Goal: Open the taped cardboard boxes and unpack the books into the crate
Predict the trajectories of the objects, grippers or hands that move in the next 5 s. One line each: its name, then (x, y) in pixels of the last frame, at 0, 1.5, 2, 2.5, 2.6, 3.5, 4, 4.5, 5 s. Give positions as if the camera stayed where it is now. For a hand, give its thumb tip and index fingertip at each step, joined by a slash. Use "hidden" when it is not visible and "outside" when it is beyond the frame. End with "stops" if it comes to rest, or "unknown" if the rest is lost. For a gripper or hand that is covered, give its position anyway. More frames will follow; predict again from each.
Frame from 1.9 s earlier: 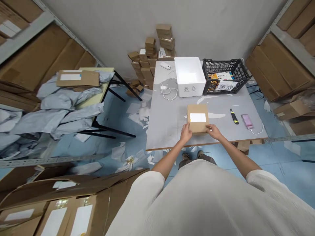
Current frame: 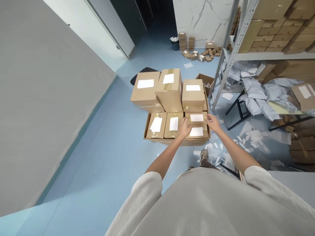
medium labelled cardboard box: (193, 95) (204, 102) (245, 133) (286, 190) (289, 203) outside stops
large labelled cardboard box: (169, 89) (169, 89) (169, 89) (169, 89) (169, 89) (169, 89) (169, 89) (169, 89) (177, 90)
left hand: (190, 125)/(190, 116) (196, 119)/(197, 113) (226, 146)/(230, 138) (263, 193)/(270, 189) (267, 202)/(274, 198) (254, 184)/(259, 175) (204, 139)/(205, 131) (169, 109)/(167, 99) (168, 104)/(166, 93)

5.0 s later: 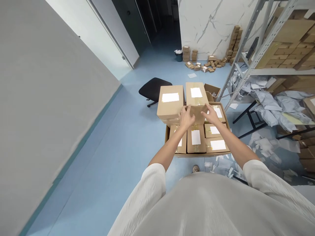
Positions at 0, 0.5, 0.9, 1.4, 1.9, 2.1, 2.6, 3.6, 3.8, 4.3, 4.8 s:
large labelled cardboard box: (197, 102) (205, 104) (236, 113) (305, 165) outside outside outside outside outside outside outside
left hand: (193, 116)/(192, 105) (202, 117)/(199, 107) (231, 127)/(230, 115) (285, 173)/(292, 161) (307, 200)/(313, 196) (310, 190)/(311, 185) outside outside outside (304, 193)/(305, 187) (303, 188)/(308, 184)
right hand: (201, 112)/(203, 103) (209, 113)/(213, 104) (240, 126)/(246, 118) (307, 183)/outside outside outside outside outside outside outside outside

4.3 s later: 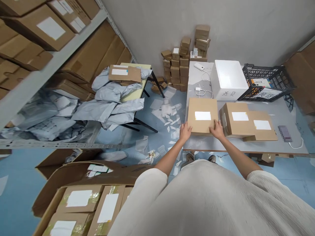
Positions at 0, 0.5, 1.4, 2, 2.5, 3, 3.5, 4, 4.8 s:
small taped cardboard box: (261, 126) (261, 126) (261, 126) (261, 126) (261, 126) (259, 123) (260, 121) (261, 118) (260, 116)
medium labelled cardboard box: (238, 119) (238, 119) (236, 117) (224, 113) (223, 113) (221, 112) stops
large labelled cardboard box: (203, 116) (200, 114) (198, 112) stops
left hand: (191, 127)/(188, 121) (188, 126)/(186, 119) (231, 133)/(233, 126) (217, 128)/(222, 122) (223, 129)/(226, 122) (250, 133)/(248, 125) (253, 136)/(251, 124) (254, 133)/(255, 124) (251, 125)/(248, 121)
right hand: (210, 127)/(214, 120) (207, 125)/(210, 118) (242, 125)/(240, 121) (230, 122)/(229, 116) (233, 122)/(231, 118) (258, 126)/(256, 121) (260, 125)/(257, 120) (260, 123)/(259, 119) (262, 118)/(263, 119)

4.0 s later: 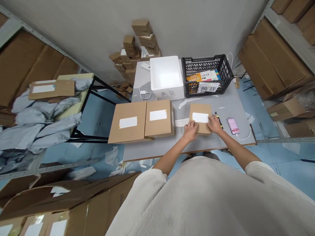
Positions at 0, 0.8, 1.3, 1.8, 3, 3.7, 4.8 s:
small taped cardboard box: (200, 119) (200, 116) (201, 118) (201, 118) (202, 122) (201, 121) (204, 113)
left hand: (197, 135)/(199, 125) (194, 127)/(193, 122) (191, 123)/(187, 115) (188, 112)/(182, 109) (191, 123)/(186, 115) (187, 122)/(183, 119) (190, 114)/(184, 109)
right hand: (207, 123)/(208, 117) (210, 115)/(213, 116) (212, 119)/(214, 119) (211, 113)/(215, 107) (214, 121)/(214, 112) (214, 119)/(216, 115) (216, 112)/(220, 108)

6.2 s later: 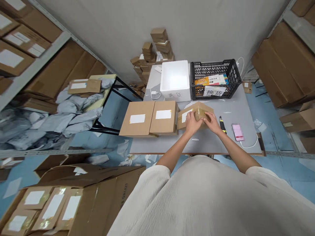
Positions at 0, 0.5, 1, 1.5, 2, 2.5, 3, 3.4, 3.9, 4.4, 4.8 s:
small taped cardboard box: (196, 115) (206, 115) (209, 117) (197, 115) (200, 117) (204, 121) stops
black and yellow utility knife: (222, 125) (222, 125) (222, 125) (222, 125) (222, 125) (222, 125) (222, 125) (221, 125) (220, 123) (228, 113) (204, 119)
left hand: (201, 119)/(196, 111) (199, 118)/(195, 109) (209, 123)/(214, 116) (204, 119)/(199, 112) (186, 121)/(186, 113) (197, 128)/(198, 120) (202, 129)/(202, 122) (201, 130)/(200, 122) (201, 130)/(200, 122) (200, 129)/(200, 124) (195, 130)/(197, 124)
right hand: (203, 119)/(204, 113) (210, 117)/(216, 110) (223, 115)/(222, 113) (213, 116)/(211, 116) (213, 122)/(215, 120) (218, 124)/(220, 122) (228, 127)/(227, 126) (223, 129)/(222, 127) (220, 129)/(222, 125) (226, 116)/(227, 116) (206, 121)/(204, 119)

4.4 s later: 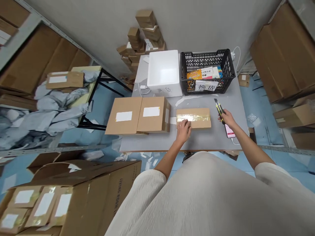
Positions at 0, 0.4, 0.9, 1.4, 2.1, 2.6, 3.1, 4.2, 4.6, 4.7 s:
black and yellow utility knife: (220, 110) (195, 117) (191, 118) (190, 117) (190, 117) (189, 117) (191, 118) (219, 117) (226, 116) (226, 117)
left hand: (190, 127)/(191, 122) (184, 128)/(187, 122) (186, 127)/(188, 123) (186, 127)/(188, 123) (185, 127)/(188, 123) (185, 127)/(188, 123) (185, 128)/(188, 122) (181, 130)/(186, 122) (186, 128)/(190, 122) (193, 128)/(196, 121)
right hand: (218, 114)/(219, 113) (196, 119)/(195, 117) (191, 120)/(191, 118) (191, 119)/(191, 117) (191, 119)/(191, 118) (191, 119)/(191, 118) (194, 118)/(194, 118) (219, 118)/(219, 119) (228, 118)/(227, 119) (228, 118)/(227, 119)

